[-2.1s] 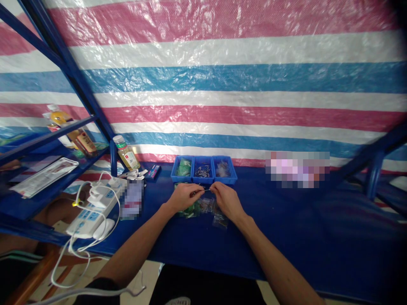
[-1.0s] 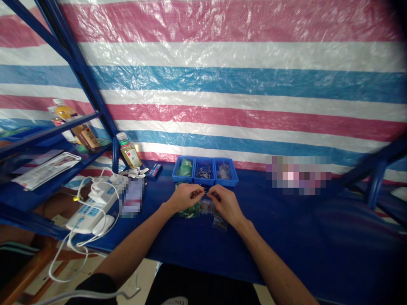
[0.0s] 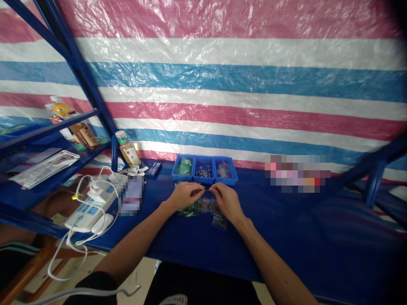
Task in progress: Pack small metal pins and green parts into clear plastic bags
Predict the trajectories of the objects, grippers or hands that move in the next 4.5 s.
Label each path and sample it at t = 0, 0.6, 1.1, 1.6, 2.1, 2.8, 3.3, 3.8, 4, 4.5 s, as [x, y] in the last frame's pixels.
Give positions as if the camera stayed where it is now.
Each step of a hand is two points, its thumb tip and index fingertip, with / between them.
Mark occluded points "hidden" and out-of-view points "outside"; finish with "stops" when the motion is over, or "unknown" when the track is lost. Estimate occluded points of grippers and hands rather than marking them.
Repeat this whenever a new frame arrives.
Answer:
small metal pin: [207, 190] [206, 188] [210, 185] [215, 184] hidden hidden hidden hidden hidden hidden
left hand: [203, 192]/[205, 191] [202, 190]/[202, 191] [201, 188]/[201, 190] [201, 189]/[201, 190] [201, 188]/[201, 190] [199, 187]/[200, 188] [200, 187]/[202, 183] [202, 190]/[203, 189] stops
right hand: [211, 189]/[210, 193] [213, 190]/[210, 189] [215, 186]/[213, 187] [220, 186]/[219, 185] [214, 187]/[212, 177] [208, 191]/[207, 193] [212, 188]/[211, 192] [209, 191]/[209, 194] [208, 192]/[207, 193] [208, 191]/[205, 193]

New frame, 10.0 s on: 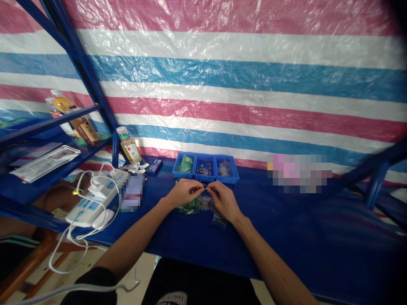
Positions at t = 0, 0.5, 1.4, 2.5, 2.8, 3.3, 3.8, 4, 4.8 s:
small metal pin: [206, 188] [206, 188] [206, 186] [206, 186] [205, 188] [208, 187] [207, 182] [199, 174] hidden
left hand: [204, 190]/[204, 190] [204, 191]/[205, 191] [202, 187]/[203, 186] [203, 188]/[201, 187] [204, 189]/[199, 188] [203, 188]/[202, 187] [202, 184]/[201, 186] [199, 176]/[198, 179] [193, 176]/[194, 175]

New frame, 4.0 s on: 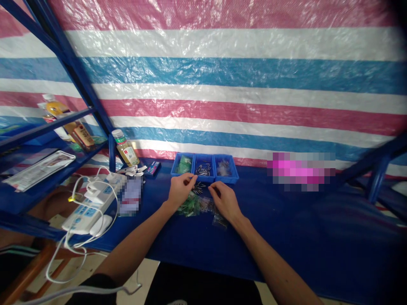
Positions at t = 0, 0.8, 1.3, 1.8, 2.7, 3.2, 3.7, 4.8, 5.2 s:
left hand: [198, 177]/[197, 180] [192, 177]/[193, 176] [199, 188]/[200, 188] [200, 190]/[201, 189] [200, 186]/[199, 189] [198, 185]/[202, 181] [200, 186]/[201, 186] [200, 186]/[202, 184] [199, 185]/[203, 182]
right hand: [211, 187]/[211, 192] [207, 193]/[207, 196] [200, 207]/[198, 203] [199, 209]/[197, 211] [210, 187]/[211, 187] [211, 186]/[215, 183] [210, 186]/[210, 186] [214, 182]/[211, 184] [212, 185]/[215, 180]

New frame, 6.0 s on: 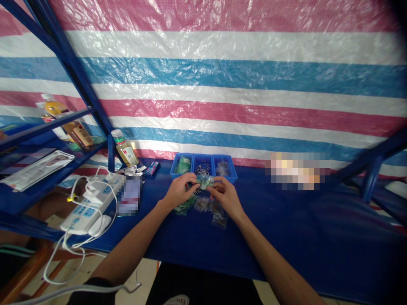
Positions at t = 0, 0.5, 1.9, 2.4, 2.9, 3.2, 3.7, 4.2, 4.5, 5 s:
clear bag of green parts: [204, 181] [205, 182] [186, 163] stops
left hand: [198, 186]/[198, 184] [199, 185]/[200, 184] [182, 168]/[184, 169] [183, 164]/[188, 159] [203, 187]/[202, 181] [196, 182]/[201, 182] [199, 185]/[199, 185] [196, 185]/[205, 181] [199, 186]/[201, 184] [197, 184]/[205, 181]
right hand: [208, 188]/[212, 184] [216, 181]/[214, 181] [197, 204]/[192, 199] [200, 196]/[196, 195] [211, 184]/[212, 186] [209, 185]/[208, 186] [209, 186]/[208, 186] [212, 183]/[212, 181] [209, 185]/[209, 187] [212, 184]/[212, 185]

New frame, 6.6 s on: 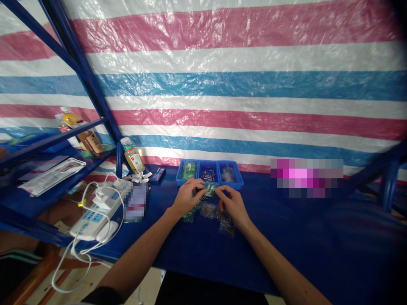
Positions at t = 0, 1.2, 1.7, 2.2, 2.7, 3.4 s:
clear bag of green parts: [211, 189] [211, 189] [209, 185] [200, 175] [190, 170] [190, 170]
left hand: [206, 191]/[205, 188] [205, 190]/[206, 188] [202, 188]/[206, 186] [194, 179]/[193, 175] [185, 176]/[186, 173] [189, 177]/[192, 174]
right hand: [216, 190]/[217, 194] [218, 189]/[218, 189] [216, 191]/[216, 191] [218, 190]/[214, 184] [214, 194]/[212, 189] [210, 199]/[209, 200]

